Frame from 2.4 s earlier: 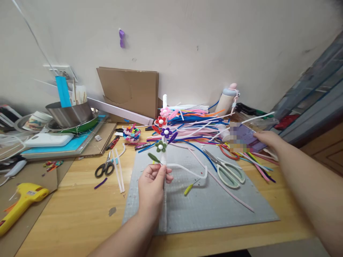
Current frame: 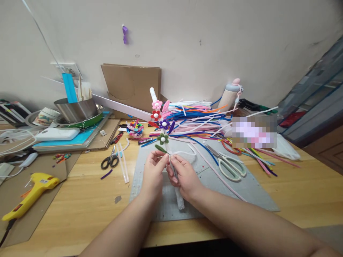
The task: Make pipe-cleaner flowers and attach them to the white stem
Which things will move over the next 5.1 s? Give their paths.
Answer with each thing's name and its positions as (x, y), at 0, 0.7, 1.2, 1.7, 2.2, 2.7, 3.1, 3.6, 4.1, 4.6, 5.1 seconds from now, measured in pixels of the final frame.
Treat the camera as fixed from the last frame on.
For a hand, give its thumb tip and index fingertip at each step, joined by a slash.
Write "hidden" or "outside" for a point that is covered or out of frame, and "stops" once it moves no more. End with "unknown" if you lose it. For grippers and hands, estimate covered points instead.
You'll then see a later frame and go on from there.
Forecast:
white stem with pipe-cleaner flowers: (167, 147) (166, 149) (166, 148) (167, 150) (162, 151) (159, 153) (159, 152) (160, 153) (168, 150) (171, 148) (170, 148)
left hand: (169, 155)/(165, 155) (170, 156)/(168, 157) (165, 153)/(164, 153) (164, 154)/(159, 160) (158, 147)/(154, 146) (159, 147)/(153, 147) (159, 149)/(159, 148) (159, 147)/(158, 148) (170, 155)/(168, 158) (175, 157)/(174, 159) (175, 160)/(172, 161)
right hand: (171, 157)/(170, 165) (172, 159)/(171, 167) (171, 159)/(169, 167) (171, 160)/(169, 167) (168, 164)/(166, 172) (165, 167)/(163, 176) (166, 168)/(163, 177) (166, 168)/(164, 177) (171, 161)/(170, 169) (174, 158)/(173, 167) (173, 160)/(173, 167)

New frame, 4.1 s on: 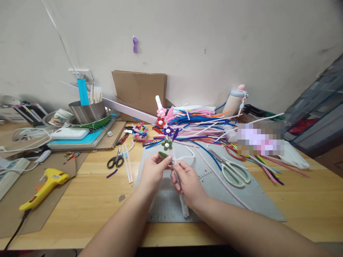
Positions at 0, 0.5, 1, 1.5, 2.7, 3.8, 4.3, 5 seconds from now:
white stem with pipe-cleaner flowers: (171, 152) (174, 150) (173, 150) (170, 151) (188, 148) (220, 184) (180, 144) (174, 148)
left hand: (173, 157)/(171, 159) (178, 159)/(177, 161) (178, 161)/(175, 162) (176, 160)/(172, 164) (177, 170)/(177, 173) (181, 179)/(182, 181) (174, 163)/(171, 167) (173, 159)/(170, 163)
right hand: (174, 162)/(172, 170) (177, 160)/(176, 169) (176, 162)/(175, 169) (173, 163)/(172, 173) (184, 180)/(188, 195) (191, 173)/(189, 180) (178, 169)/(178, 175) (170, 158)/(170, 159)

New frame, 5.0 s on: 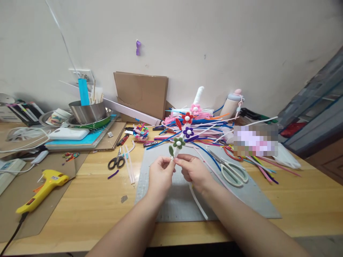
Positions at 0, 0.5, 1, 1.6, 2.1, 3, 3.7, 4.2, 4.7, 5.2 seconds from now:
white stem with pipe-cleaner flowers: (178, 148) (179, 152) (177, 155) (178, 155) (177, 155) (181, 151) (178, 155) stops
left hand: (178, 159)/(174, 163) (184, 162)/(179, 164) (179, 159)/(176, 160) (179, 158)/(176, 159) (178, 158)/(177, 160) (185, 163)/(181, 167) (180, 159)/(177, 160) (177, 157)/(176, 159) (176, 156)/(177, 157) (171, 154)/(168, 155)
right hand: (175, 158)/(174, 159) (179, 158)/(180, 163) (176, 163)/(176, 168) (177, 161)/(178, 166) (177, 163)/(180, 167) (180, 158)/(181, 162) (178, 162)/(181, 167) (178, 163)/(183, 167) stops

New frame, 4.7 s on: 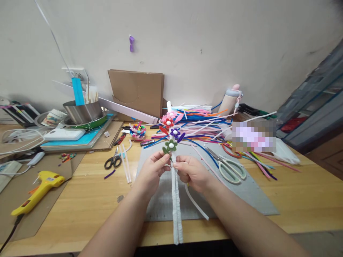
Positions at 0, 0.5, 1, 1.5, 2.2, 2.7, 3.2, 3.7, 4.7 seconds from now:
white stem with pipe-cleaner flowers: (173, 156) (173, 154) (174, 153) (178, 149) (178, 149) (212, 180) (192, 141) (178, 143) (219, 177)
left hand: (169, 155)/(171, 155) (165, 153)/(162, 154) (166, 153)/(164, 152) (181, 161)/(182, 167) (172, 164)/(175, 173) (176, 174)/(184, 175) (176, 164)/(182, 167) (172, 161)/(175, 163) (179, 174)/(185, 177)
right hand: (173, 164)/(177, 167) (173, 162)/(179, 165) (173, 161)/(178, 164) (175, 157)/(177, 161) (186, 174)/(182, 180) (186, 161)/(185, 163) (189, 162)/(183, 164) (187, 168)/(183, 170) unknown

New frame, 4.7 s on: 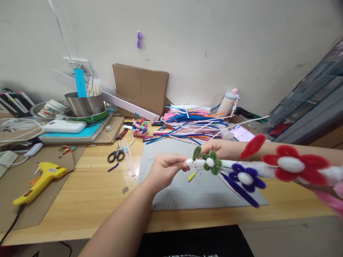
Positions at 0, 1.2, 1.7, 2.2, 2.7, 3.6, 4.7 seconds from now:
white stem with pipe-cleaner flowers: (225, 166) (178, 138) (179, 142) (177, 146) (175, 148) (175, 147) (182, 144)
left hand: (189, 164)/(194, 167) (178, 151)/(178, 150) (175, 146)/(173, 143) (175, 149)/(171, 155) (168, 145)/(167, 148) (162, 143)/(164, 145) (189, 154)/(188, 154)

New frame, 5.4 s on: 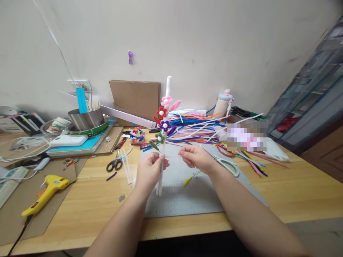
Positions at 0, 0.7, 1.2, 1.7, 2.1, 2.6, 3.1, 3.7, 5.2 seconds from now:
white stem with pipe-cleaner flowers: (162, 141) (134, 132) (136, 134) (139, 133) (141, 134) (141, 134) (141, 135) (142, 135) (160, 144)
small yellow pipe-cleaner flower: hidden (156, 159) (158, 163) (175, 166) (178, 170) (178, 170) (179, 170) (178, 170) (169, 153)
left hand: (166, 155)/(164, 157) (141, 146)/(140, 146) (142, 146)/(142, 147) (145, 148)/(143, 149) (146, 148)/(145, 149) (147, 148)/(146, 149) (147, 148)/(146, 149) (147, 149)/(147, 150) (164, 156)/(162, 157)
right hand: (180, 151)/(181, 156) (152, 160)/(154, 157) (158, 166)/(156, 165) (176, 167)/(173, 167) (177, 171)/(180, 173) (178, 172)/(181, 173) (178, 173)/(181, 172) (179, 175)/(181, 172) (166, 156)/(168, 154)

